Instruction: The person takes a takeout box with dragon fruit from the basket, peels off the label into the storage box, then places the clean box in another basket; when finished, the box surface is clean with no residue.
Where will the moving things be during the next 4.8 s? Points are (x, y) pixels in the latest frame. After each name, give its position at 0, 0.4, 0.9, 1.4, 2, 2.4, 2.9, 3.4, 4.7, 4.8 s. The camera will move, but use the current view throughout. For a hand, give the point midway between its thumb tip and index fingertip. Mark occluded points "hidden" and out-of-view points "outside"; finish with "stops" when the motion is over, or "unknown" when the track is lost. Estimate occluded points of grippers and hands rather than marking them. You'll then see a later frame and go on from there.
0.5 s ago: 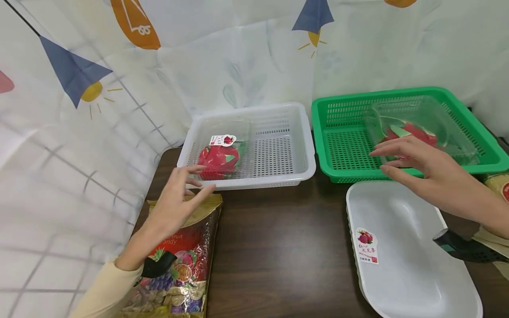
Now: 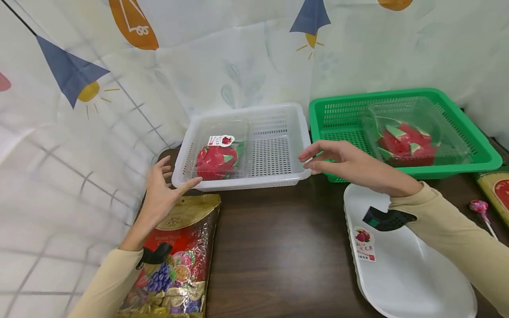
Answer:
white dragon fruit label sticker: (221, 141) (221, 141) (221, 141) (221, 141) (220, 139) (218, 137) (213, 135) stops
right hand: (298, 164) (265, 153) (249, 154) (242, 154) (244, 149) (240, 150) (238, 145) (232, 140) (225, 134) (225, 135)

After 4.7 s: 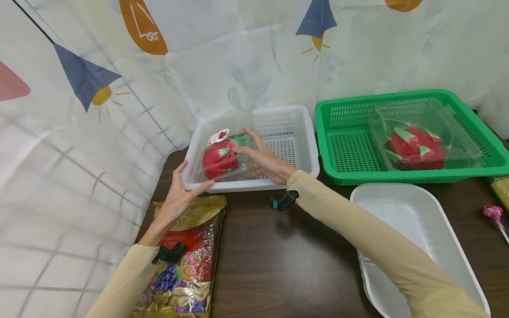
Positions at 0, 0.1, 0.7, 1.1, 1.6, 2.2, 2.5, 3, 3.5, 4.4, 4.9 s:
clear plastic box with dragon fruit: (224, 149) (224, 149) (226, 148) (232, 139) (248, 137) (273, 209) (289, 234) (303, 248) (300, 251) (297, 247) (293, 237)
white dragon fruit label sticker: (218, 137) (218, 137) (223, 137) (228, 124) (239, 116) (263, 185) (279, 216) (294, 237) (291, 241) (285, 231) (280, 225)
left hand: (186, 171) (186, 170) (186, 170) (186, 171) (185, 170) (184, 171) (184, 170) (179, 168) (223, 198) (236, 207) (230, 210)
right hand: (231, 136) (231, 137) (235, 136) (245, 125) (273, 116) (305, 165) (318, 190) (325, 205) (321, 206) (323, 190) (328, 200)

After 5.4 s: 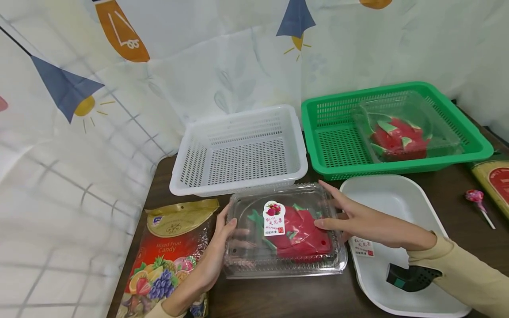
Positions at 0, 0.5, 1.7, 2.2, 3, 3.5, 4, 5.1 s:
left hand: (225, 210) (227, 206) (229, 206) (226, 209) (253, 217) stops
right hand: (312, 201) (312, 198) (311, 194) (306, 198) (276, 211) (261, 208) (261, 210) (260, 206)

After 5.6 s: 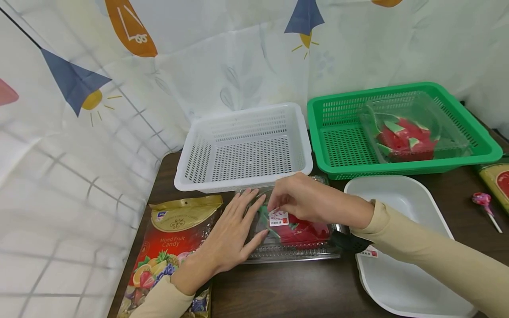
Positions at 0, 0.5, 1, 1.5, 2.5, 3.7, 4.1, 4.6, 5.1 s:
white dragon fruit label sticker: (278, 216) (295, 225) (372, 209) (397, 223) (392, 222) (394, 226) stops
right hand: (265, 214) (288, 220) (371, 202) (386, 218) (381, 217) (346, 203) (326, 199) (317, 204) (318, 205)

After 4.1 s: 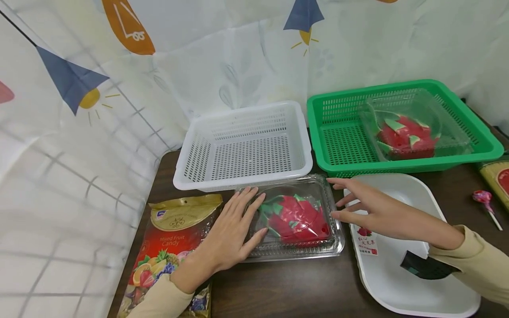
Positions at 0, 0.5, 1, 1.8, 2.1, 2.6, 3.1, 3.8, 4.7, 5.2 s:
clear plastic box with dragon fruit: (288, 216) (288, 216) (287, 217) (287, 218) (287, 218) (288, 223) (296, 218) (293, 197) (314, 241) (320, 243)
left hand: (258, 213) (258, 213) (236, 206) (228, 205) (230, 204) (227, 202) (225, 199) (222, 187) (257, 183) (269, 183)
right hand: (326, 197) (317, 202) (319, 203) (318, 203) (319, 204) (324, 206) (338, 192) (355, 153) (323, 181) (319, 191)

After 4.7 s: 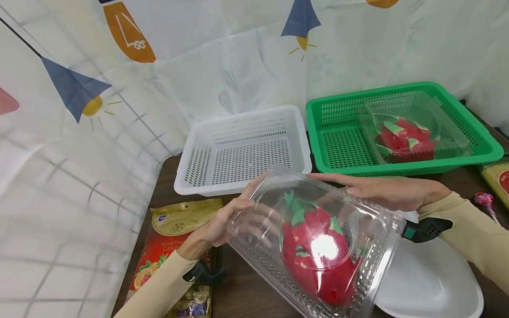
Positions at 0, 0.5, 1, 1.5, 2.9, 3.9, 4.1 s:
clear plastic box with dragon fruit: (313, 245) (319, 247) (332, 236) hidden (361, 121) (358, 125) (359, 127)
left hand: (256, 187) (268, 187) (262, 177) (281, 179) (328, 152) stops
right hand: (321, 185) (317, 195) (334, 177) unknown

